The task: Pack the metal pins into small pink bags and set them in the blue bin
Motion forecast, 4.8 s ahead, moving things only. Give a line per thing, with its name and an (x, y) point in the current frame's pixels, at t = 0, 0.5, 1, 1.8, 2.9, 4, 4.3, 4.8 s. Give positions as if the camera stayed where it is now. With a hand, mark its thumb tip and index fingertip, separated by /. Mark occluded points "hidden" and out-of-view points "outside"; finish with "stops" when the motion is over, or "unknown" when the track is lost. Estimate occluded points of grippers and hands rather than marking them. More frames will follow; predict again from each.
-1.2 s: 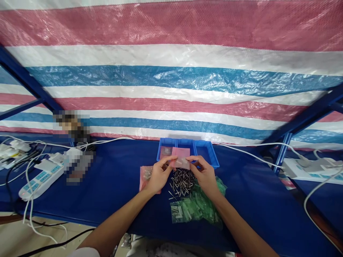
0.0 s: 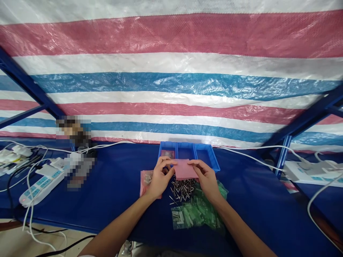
small pink bag with metal parts: (185, 169) (183, 162) (182, 164) (166, 152) (168, 157) stops
left hand: (176, 167)/(177, 164) (177, 167)/(176, 165) (177, 167)/(171, 158) (162, 157)/(163, 152) (168, 162)/(169, 161) stops
right hand: (192, 165)/(188, 164) (188, 165)/(190, 169) (187, 167)/(190, 171) (192, 164)/(190, 164) (191, 164)/(189, 165) (191, 165)/(188, 167) (191, 164)/(189, 166) (190, 165)/(191, 162)

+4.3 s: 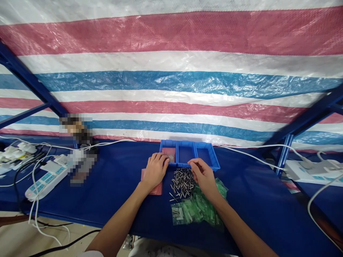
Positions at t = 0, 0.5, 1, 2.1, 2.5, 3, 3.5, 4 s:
small pink bag with metal parts: (155, 188) (155, 188) (155, 188) (155, 188) (149, 182) (135, 175) (160, 169) (178, 171)
left hand: (169, 160)/(169, 159) (168, 160)/(169, 159) (168, 160)/(169, 159) (159, 193)/(156, 166) (152, 194)/(152, 170) (136, 175)/(141, 172) (159, 165)/(160, 166) (180, 168)/(177, 165)
right hand: (191, 162)/(189, 164) (190, 163)/(191, 160) (194, 160)/(196, 157) (194, 160)/(196, 158) (194, 160)/(195, 159) (193, 161)/(193, 161) (189, 165)/(187, 167) (182, 171)/(187, 176)

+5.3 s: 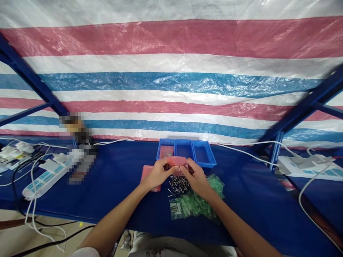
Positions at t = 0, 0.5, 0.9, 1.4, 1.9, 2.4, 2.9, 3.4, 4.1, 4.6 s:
small pink bag with metal parts: (177, 164) (178, 161) (177, 159) (176, 156) (177, 157) (176, 157) (179, 159) (179, 160) (177, 156) (178, 157)

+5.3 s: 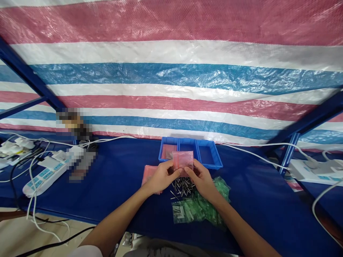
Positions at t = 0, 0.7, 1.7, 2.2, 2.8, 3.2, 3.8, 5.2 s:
left hand: (184, 170)/(183, 169) (183, 169)/(180, 172) (182, 168)/(181, 167) (181, 170)/(180, 168) (179, 174)/(177, 174) (179, 168)/(177, 167) (178, 165)/(181, 164) (176, 162)/(180, 163)
right hand: (185, 167)/(184, 167) (185, 169)/(183, 170) (186, 167)/(185, 169) (184, 169)/(184, 171) (183, 170)/(185, 175) (190, 165)/(193, 164) (192, 164)/(188, 162) (191, 164)/(188, 166)

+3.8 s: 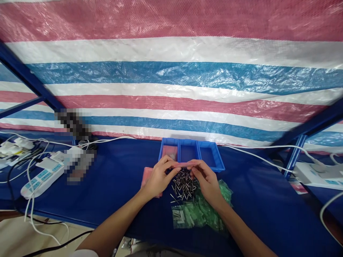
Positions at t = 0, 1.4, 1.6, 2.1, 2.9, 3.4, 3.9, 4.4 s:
small pink bag with metal parts: (184, 165) (182, 166) (182, 168) (186, 173) (184, 167) (173, 155) (170, 150) (170, 152)
left hand: (178, 168)/(181, 166) (177, 164)/(180, 166) (177, 165)/(178, 166) (175, 171)/(184, 164) (178, 165)/(175, 168) (170, 159)/(174, 156) (168, 157)/(172, 152) (172, 161)/(174, 157)
right hand: (193, 167)/(188, 165) (192, 166)/(188, 168) (192, 167)/(188, 169) (193, 163)/(194, 163) (188, 166)/(189, 167) (194, 162)/(196, 155) (195, 161)/(196, 158) (195, 161)/(195, 159)

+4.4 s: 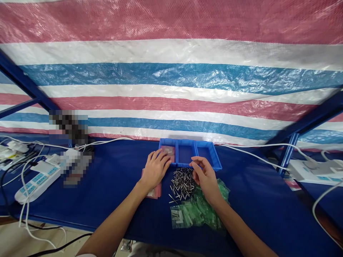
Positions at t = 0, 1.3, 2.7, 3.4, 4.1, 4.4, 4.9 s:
left hand: (170, 161)/(172, 158) (174, 165)/(169, 164) (174, 166)/(173, 157) (174, 166)/(175, 157) (174, 168)/(182, 159) stops

